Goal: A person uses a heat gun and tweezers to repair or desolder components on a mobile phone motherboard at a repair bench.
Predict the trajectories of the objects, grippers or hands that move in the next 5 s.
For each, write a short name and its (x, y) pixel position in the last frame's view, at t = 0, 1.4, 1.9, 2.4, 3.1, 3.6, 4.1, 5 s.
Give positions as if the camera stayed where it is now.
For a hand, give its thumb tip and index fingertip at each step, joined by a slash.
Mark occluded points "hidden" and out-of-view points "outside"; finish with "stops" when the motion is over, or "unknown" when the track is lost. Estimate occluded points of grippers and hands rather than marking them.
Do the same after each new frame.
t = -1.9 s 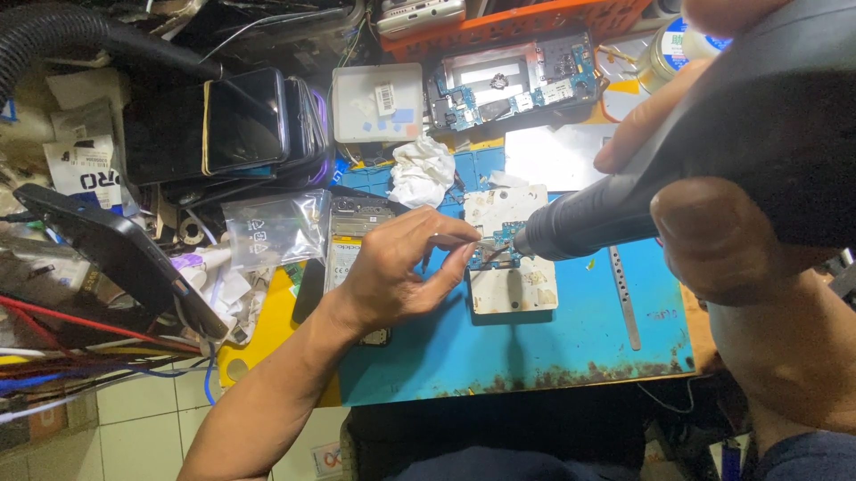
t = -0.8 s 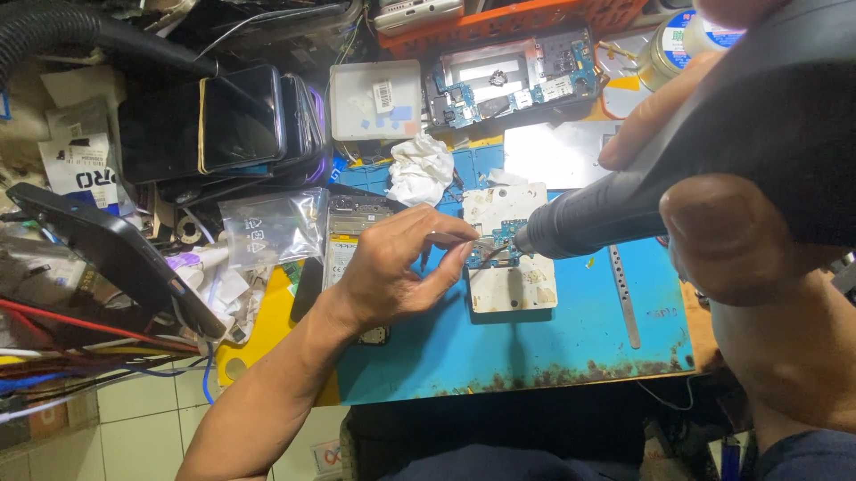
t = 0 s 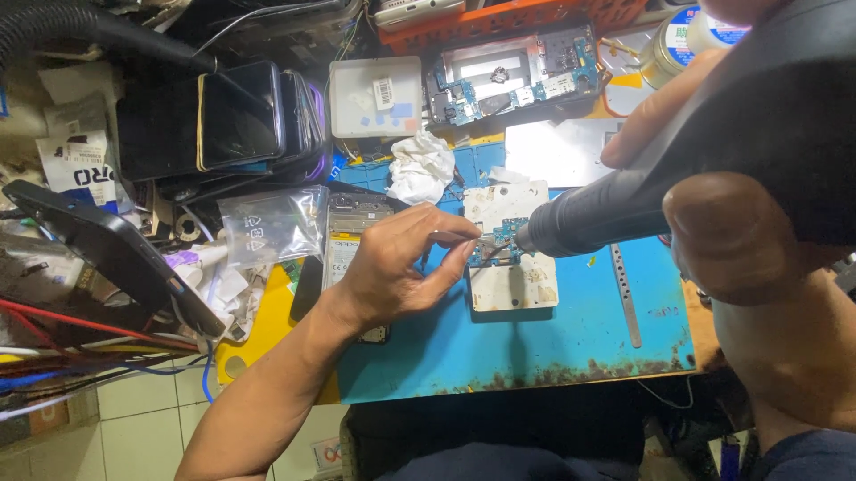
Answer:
right hand: (671, 187)/(641, 107) (671, 189)/(632, 154) (674, 186)/(627, 153) (679, 185)/(629, 156) (670, 195)/(623, 147) stops

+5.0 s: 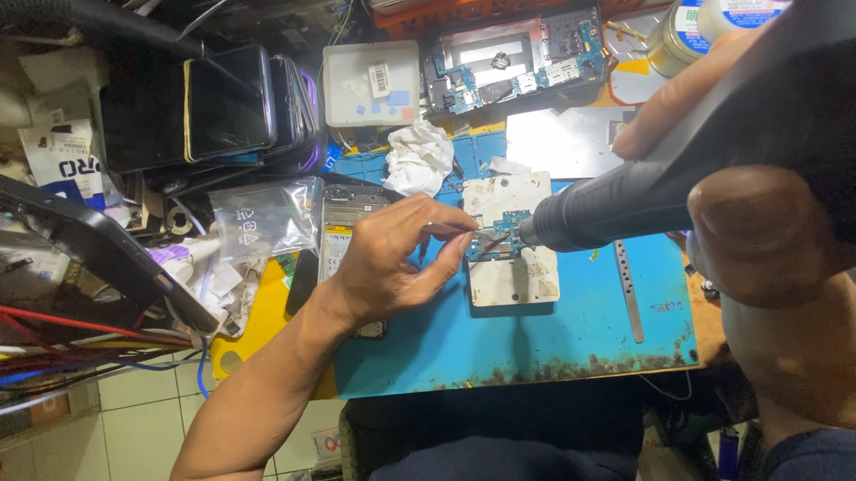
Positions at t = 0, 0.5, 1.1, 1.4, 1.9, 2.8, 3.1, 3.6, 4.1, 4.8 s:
black hot air gun: (740, 142) (740, 141) (735, 141) (733, 141) (734, 143) (719, 139) (718, 141) (727, 129) (726, 131) (717, 139)
right hand: (697, 166)/(635, 133) (705, 182)/(641, 141) (710, 184)/(639, 142) (716, 191)/(639, 146) (711, 188)/(632, 140) (677, 173)/(623, 148) (676, 182)/(623, 137) (694, 146)/(632, 132) (692, 153)/(627, 131) (686, 165)/(627, 141)

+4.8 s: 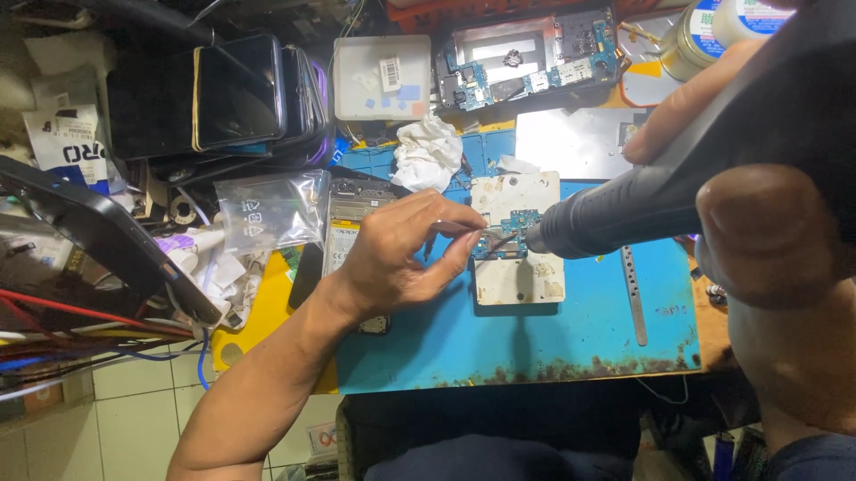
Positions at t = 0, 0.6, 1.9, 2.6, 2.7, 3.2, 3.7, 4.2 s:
black hot air gun: (744, 142) (755, 124) outside outside outside outside outside outside
curved metal tweezers: (469, 228) (470, 230) (559, 136) (635, 104) stops
left hand: (476, 240)/(477, 229) (475, 242)/(478, 229) (564, 147)/(566, 139) (628, 113)/(649, 95) (625, 112)/(645, 97) (627, 110)/(646, 97) (631, 106)/(649, 93) (630, 102)/(648, 90)
right hand: (713, 166)/(647, 142) (737, 124)/(658, 123) outside outside/(816, 30) outside/(816, 30) outside/(836, 58) outside outside

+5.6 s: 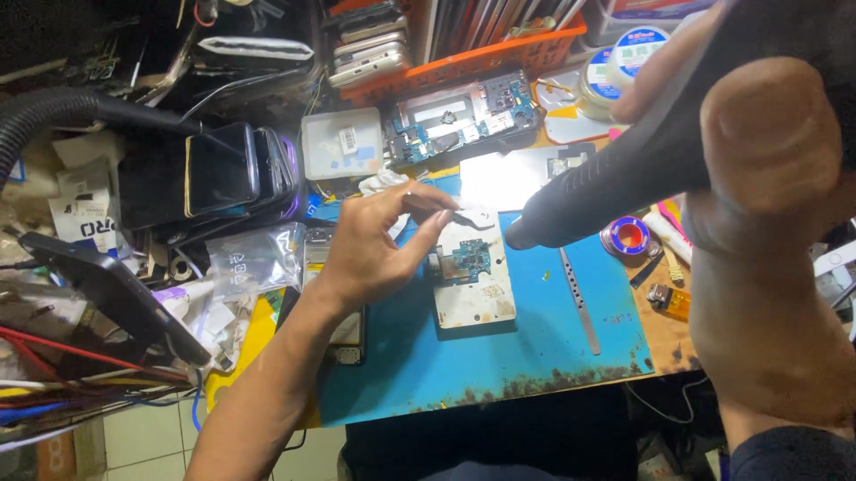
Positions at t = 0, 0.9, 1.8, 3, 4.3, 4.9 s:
black hot air gun: (682, 127) (611, 114) (605, 118) (607, 121) (595, 143) (570, 153)
curved metal tweezers: (448, 215) (439, 242) (438, 241) (439, 242) (427, 239) (405, 235)
left hand: (447, 218)/(455, 208) (442, 249)/(445, 241) (437, 246)/(443, 236) (439, 251)/(444, 240) (429, 246)/(432, 235) (406, 237)/(410, 233)
right hand: (721, 94)/(632, 112) (555, 128)/(561, 148) (550, 130)/(563, 143) (556, 130)/(566, 153) (533, 171)/(547, 162) (519, 182)/(539, 75)

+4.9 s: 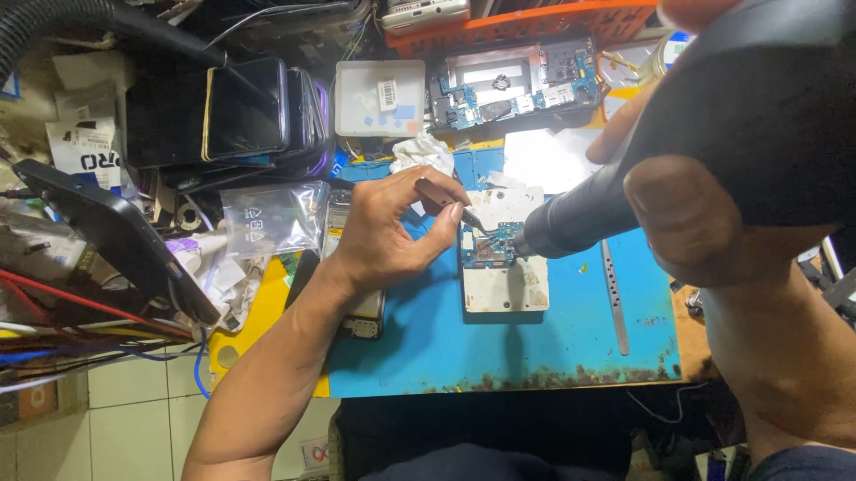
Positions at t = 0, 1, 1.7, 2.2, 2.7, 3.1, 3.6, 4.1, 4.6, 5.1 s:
right hand: (638, 163)/(683, 35) (662, 164)/(688, 27) (644, 167)/(691, 27) (648, 157)/(691, 19) (645, 161)/(686, 31) (638, 168)/(681, 27) (638, 157)/(662, 115) (652, 163)/(634, 144) (626, 183)/(676, 37) (643, 177)/(691, 27)

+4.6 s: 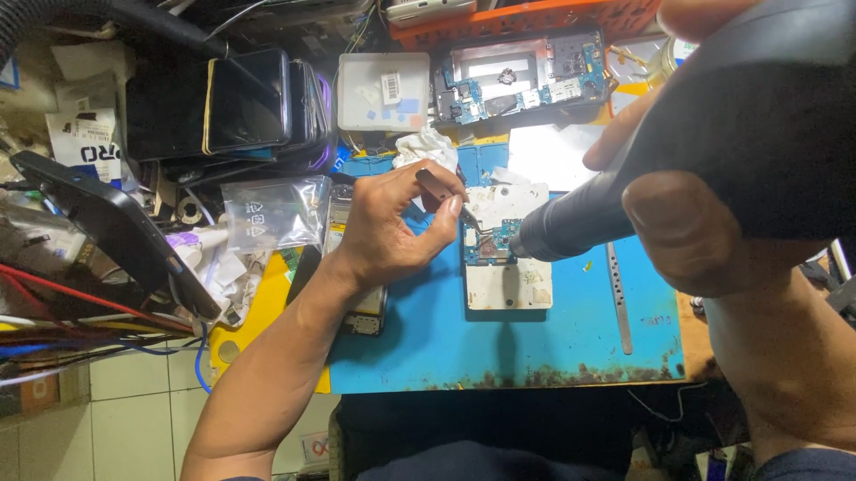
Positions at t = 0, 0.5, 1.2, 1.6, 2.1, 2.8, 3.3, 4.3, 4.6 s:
black hot air gun: (709, 144) (717, 140) (713, 143) (714, 139) (714, 136) (716, 130) (719, 128) (710, 140) (718, 132)
curved metal tweezers: (455, 200) (455, 201) (456, 201) (455, 201) (455, 202) (456, 203) (467, 216) stops
left hand: (457, 204)/(460, 200) (457, 204)/(460, 200) (456, 204)/(461, 200) (457, 204)/(462, 200) (455, 204)/(460, 200) (459, 205)/(461, 201) (474, 223)/(477, 211) stops
right hand: (630, 179)/(683, 28) (647, 173)/(698, 18) (645, 178)/(693, 19) (648, 167)/(688, 12) (647, 171)/(647, 151) (647, 172)/(653, 143) (655, 149)/(650, 142) (652, 179)/(695, 33) (654, 162)/(657, 108)

